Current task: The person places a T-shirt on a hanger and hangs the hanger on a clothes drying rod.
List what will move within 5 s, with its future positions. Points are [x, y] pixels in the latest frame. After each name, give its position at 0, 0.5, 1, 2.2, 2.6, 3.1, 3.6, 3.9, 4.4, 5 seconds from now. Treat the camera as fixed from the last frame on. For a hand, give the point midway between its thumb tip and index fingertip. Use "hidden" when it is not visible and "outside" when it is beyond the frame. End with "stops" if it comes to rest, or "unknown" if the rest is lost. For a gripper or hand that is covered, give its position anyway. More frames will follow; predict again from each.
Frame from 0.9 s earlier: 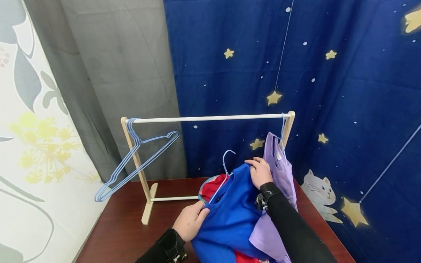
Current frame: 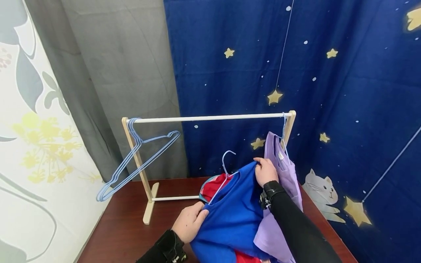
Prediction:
blue T-shirt: [232, 214] [232, 215] [234, 214] [251, 197] [256, 199] [258, 202] [257, 187] [260, 182] stops
light blue wire hanger: [229, 182] [229, 180] [236, 174] [259, 147] [265, 145] [267, 149] stops
left hand: [209, 213] [212, 208] [218, 212] [256, 187] [265, 182] [270, 188] [262, 190] [250, 194] [211, 195] [175, 189]
right hand: [260, 161] [242, 165] [244, 163] [264, 134] [268, 137] [269, 145] [272, 146] [273, 146] [241, 156] [225, 176]

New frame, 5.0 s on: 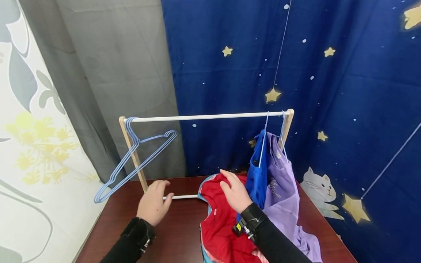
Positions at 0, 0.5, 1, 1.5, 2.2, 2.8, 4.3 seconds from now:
light blue wire hanger: [138, 158] [138, 158] [139, 156] [140, 155] [141, 154] [141, 155] [154, 150]
left hand: [174, 188] [141, 171] [123, 171] [119, 172] [115, 172] [117, 171] [145, 177]
right hand: [224, 175] [230, 179] [235, 177] [237, 179] [239, 181] stops

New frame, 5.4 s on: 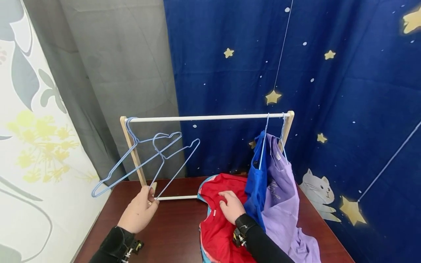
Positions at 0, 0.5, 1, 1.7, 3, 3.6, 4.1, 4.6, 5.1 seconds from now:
red T-shirt: [220, 221] [220, 221] [220, 221] [224, 220] [229, 224] stops
light blue wire hanger: [170, 167] [184, 178] [193, 182] [194, 185] [200, 195] [203, 194] [204, 194] [205, 191] [211, 188]
left hand: [159, 198] [171, 205] [181, 207] [181, 211] [182, 222] [185, 220] [187, 220] [190, 218] [198, 216]
right hand: [223, 197] [213, 200] [212, 200] [224, 186] [242, 171] [235, 173] [234, 173] [230, 171] [224, 170]

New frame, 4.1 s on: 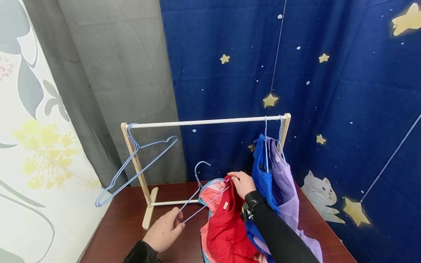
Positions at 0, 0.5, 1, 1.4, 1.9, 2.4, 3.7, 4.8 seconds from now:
light blue wire hanger: [204, 197] [205, 194] [211, 190] [214, 189] [217, 187] [219, 187] [224, 184] [224, 186]
left hand: [187, 223] [191, 221] [198, 219] [204, 216] [209, 213] [214, 213] [203, 233] [204, 217]
right hand: [233, 175] [229, 174] [224, 173] [221, 174] [219, 174] [218, 178] [228, 170] [227, 174]

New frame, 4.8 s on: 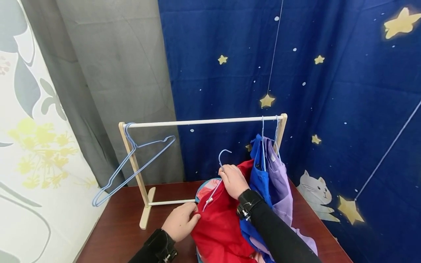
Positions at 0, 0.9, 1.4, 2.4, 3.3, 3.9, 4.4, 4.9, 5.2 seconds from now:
red T-shirt: [220, 221] [220, 221] [220, 221] [223, 219] [225, 214] [232, 207] [239, 204] [244, 206] [245, 206]
light blue wire hanger: [222, 185] [221, 185] [224, 183] [225, 184] [226, 171] [235, 155] [246, 148] [250, 150] [252, 148]
left hand: [202, 216] [211, 203] [209, 208] [205, 208] [215, 202] [229, 198] [244, 187] [254, 187] [257, 189]
right hand: [224, 174] [222, 175] [224, 171] [241, 168] [228, 160] [238, 139] [249, 136] [253, 142] [258, 145]

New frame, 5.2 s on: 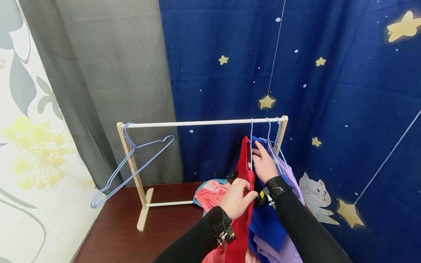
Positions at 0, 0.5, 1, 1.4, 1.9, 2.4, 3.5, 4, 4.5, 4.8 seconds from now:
red T-shirt: [244, 208] [251, 191] stops
light blue wire hanger: [134, 162] [134, 162] [134, 162] [134, 162] [134, 162] [134, 160] [137, 160] [137, 160] [144, 156] [146, 156]
left hand: [256, 192] [239, 196] [205, 197] [177, 194] [149, 186] [125, 174] [118, 179] [126, 183] [134, 181] [136, 183]
right hand: [258, 147] [239, 151] [222, 169] [226, 180] [230, 186] [232, 188] [235, 190] [232, 192] stops

